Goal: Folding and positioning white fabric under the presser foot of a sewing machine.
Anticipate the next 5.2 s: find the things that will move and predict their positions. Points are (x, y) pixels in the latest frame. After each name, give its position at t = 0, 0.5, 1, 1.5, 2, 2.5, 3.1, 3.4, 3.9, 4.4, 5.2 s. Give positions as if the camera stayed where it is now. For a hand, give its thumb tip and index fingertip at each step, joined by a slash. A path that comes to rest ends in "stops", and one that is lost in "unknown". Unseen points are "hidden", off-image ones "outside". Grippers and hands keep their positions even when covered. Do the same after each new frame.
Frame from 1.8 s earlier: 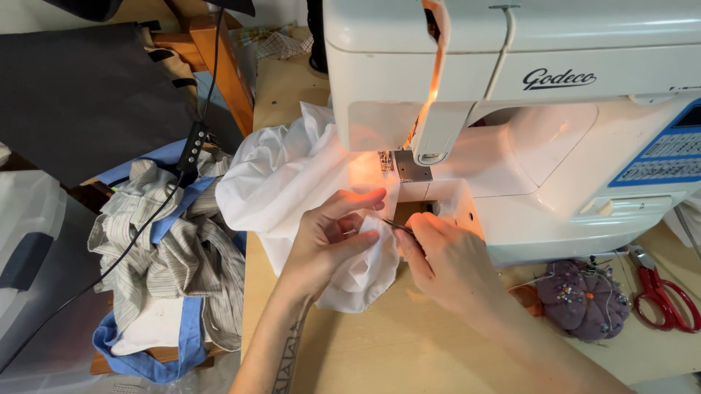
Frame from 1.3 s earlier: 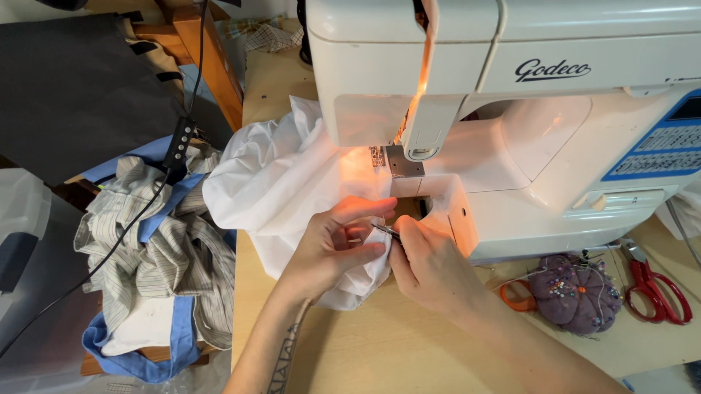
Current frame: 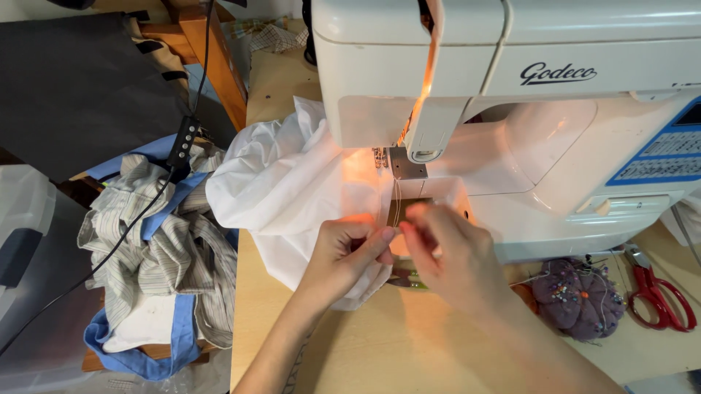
white fabric: (296, 197) (292, 183) (301, 196) (314, 204) (312, 226) (315, 220) (307, 226) (323, 238) (305, 228) (323, 240) (325, 246)
left hand: (386, 234)/(383, 263) (291, 188)/(319, 197) (284, 189)/(289, 161) (296, 184)/(273, 155) (304, 231)/(316, 169) (305, 231)/(297, 219) (367, 209)/(372, 222) (302, 186)/(317, 210) (376, 220)/(367, 234) (309, 185)/(324, 216) (327, 190)/(332, 198)
right hand: (401, 235)/(404, 221) (348, 233)/(356, 181) (328, 278)/(330, 242) (366, 235)/(365, 205) (369, 258)/(365, 263) (418, 185)/(411, 193) (407, 211)/(388, 209) (406, 213)/(387, 213) (412, 197)/(397, 197) (392, 213)/(390, 211) (394, 214)/(393, 213)

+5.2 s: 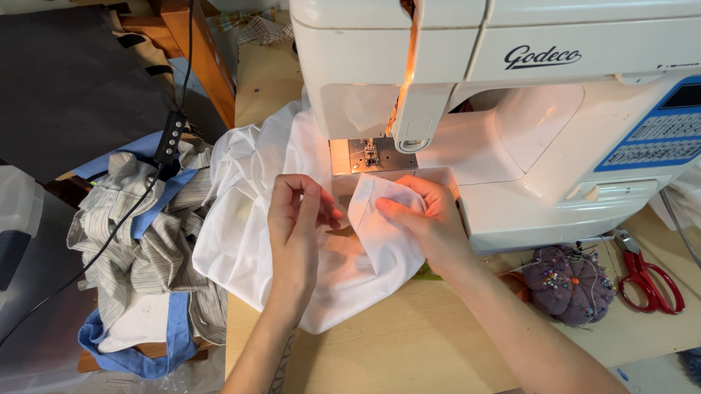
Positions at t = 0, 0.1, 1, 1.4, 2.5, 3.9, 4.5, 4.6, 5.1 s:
white fabric: (312, 241) (296, 230) (314, 234) (293, 229) (294, 229) (305, 229) (260, 224) (260, 224) (273, 230)
left hand: (312, 184)/(317, 192) (337, 198)/(337, 200) (282, 181)/(296, 218) (338, 195)/(331, 176) (328, 207)/(330, 203) (344, 211)/(347, 202) (303, 212)/(298, 199) (292, 212)/(287, 197) (341, 226)/(338, 214)
right hand: (381, 206)/(381, 206) (384, 202)/(381, 197) (378, 210)/(378, 208) (381, 207)/(376, 213) (406, 206)/(386, 204) (405, 185)/(398, 176) (380, 211)/(375, 206) (385, 205)/(377, 205) (389, 194)/(386, 208)

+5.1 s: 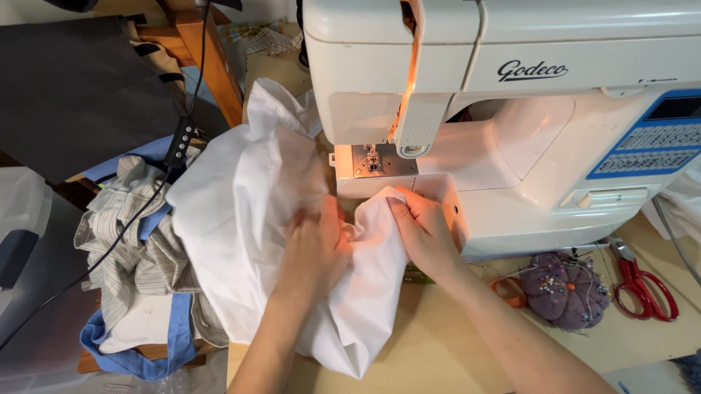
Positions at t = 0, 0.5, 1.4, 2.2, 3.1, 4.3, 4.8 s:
white fabric: (279, 230) (300, 261) (312, 258) (310, 274) (316, 276) (310, 283) (311, 282)
left hand: (345, 227)/(343, 216) (305, 203)/(306, 193) (303, 147)/(304, 141) (352, 172)/(364, 166) (353, 187)/(366, 167) (329, 182)/(331, 184) (332, 181)/(330, 186)
right hand: (392, 197)/(388, 211) (392, 202)/(399, 213) (398, 216)/(410, 226) (389, 220)/(391, 186) (389, 200)/(392, 205) (404, 208)/(403, 203) (407, 207)/(402, 202)

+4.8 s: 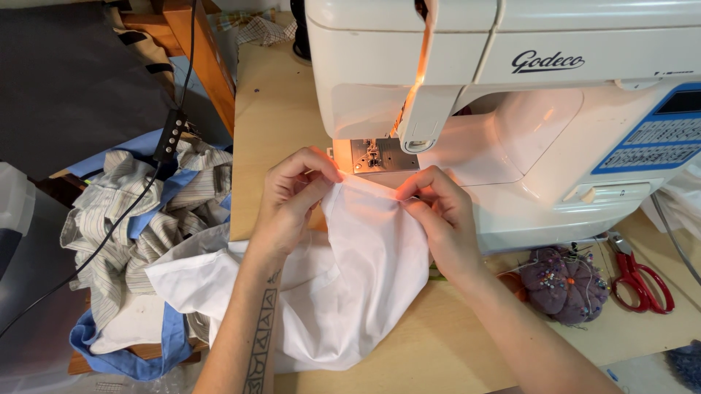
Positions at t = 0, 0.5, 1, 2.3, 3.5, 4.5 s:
white fabric: (312, 282) (312, 283) (310, 281) (304, 283) (311, 285) (298, 269)
left hand: (333, 177)/(331, 182) (335, 190)/(331, 179) (332, 182)/(332, 171) (338, 190)/(326, 180) (371, 187)/(370, 183) (369, 165)/(361, 146)
right hand: (409, 203)/(405, 199) (392, 206)/(401, 210) (385, 205)/(387, 200) (384, 221)/(375, 219) (382, 207)/(394, 185) (388, 172)/(388, 162)

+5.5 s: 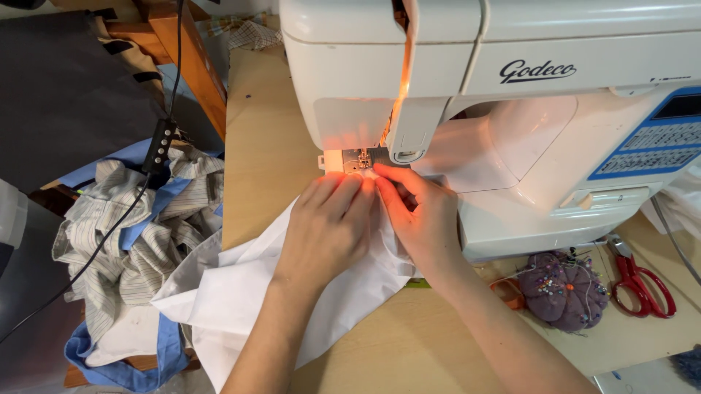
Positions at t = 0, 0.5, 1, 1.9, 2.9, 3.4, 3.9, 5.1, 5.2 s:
white fabric: (290, 282) (295, 278) (289, 271) (292, 264) (285, 268) (284, 268) (281, 269) (278, 276) (280, 275)
left hand: (368, 203)/(368, 185) (363, 191)/(355, 166) (366, 207)/(367, 169) (362, 204)/(362, 165) (356, 207)/(357, 166) (362, 210)/(364, 171) (359, 214)/(361, 172) (344, 215)/(363, 174) (342, 217)/(364, 174)
right hand: (379, 184)/(379, 165) (378, 187)/(377, 163) (378, 187)/(376, 161) (381, 196)/(400, 192) (374, 202)/(374, 164) (375, 202)/(377, 159) (392, 188)/(391, 159) (403, 95)/(398, 112) (404, 100)/(398, 114)

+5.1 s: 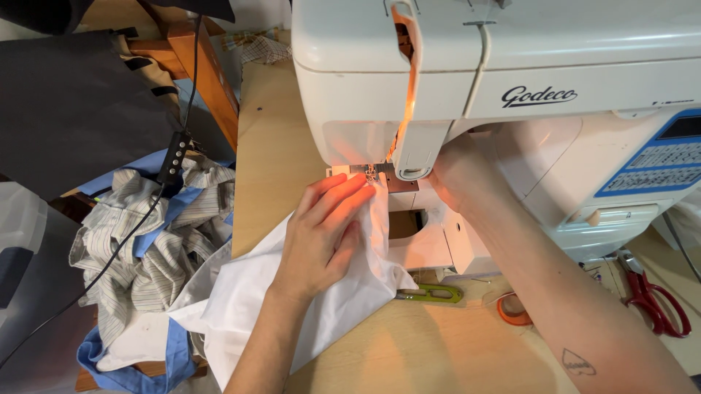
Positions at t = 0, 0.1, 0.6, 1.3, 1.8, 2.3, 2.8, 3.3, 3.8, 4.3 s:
right hand: (408, 114)/(403, 130) (410, 118)/(403, 132) (403, 128)/(404, 134) (422, 142)/(409, 153) (515, 159)/(515, 174) (657, 147)/(659, 154) (677, 152)/(682, 155) (668, 171)/(674, 168) (686, 165)/(693, 159) (679, 176)/(678, 163)

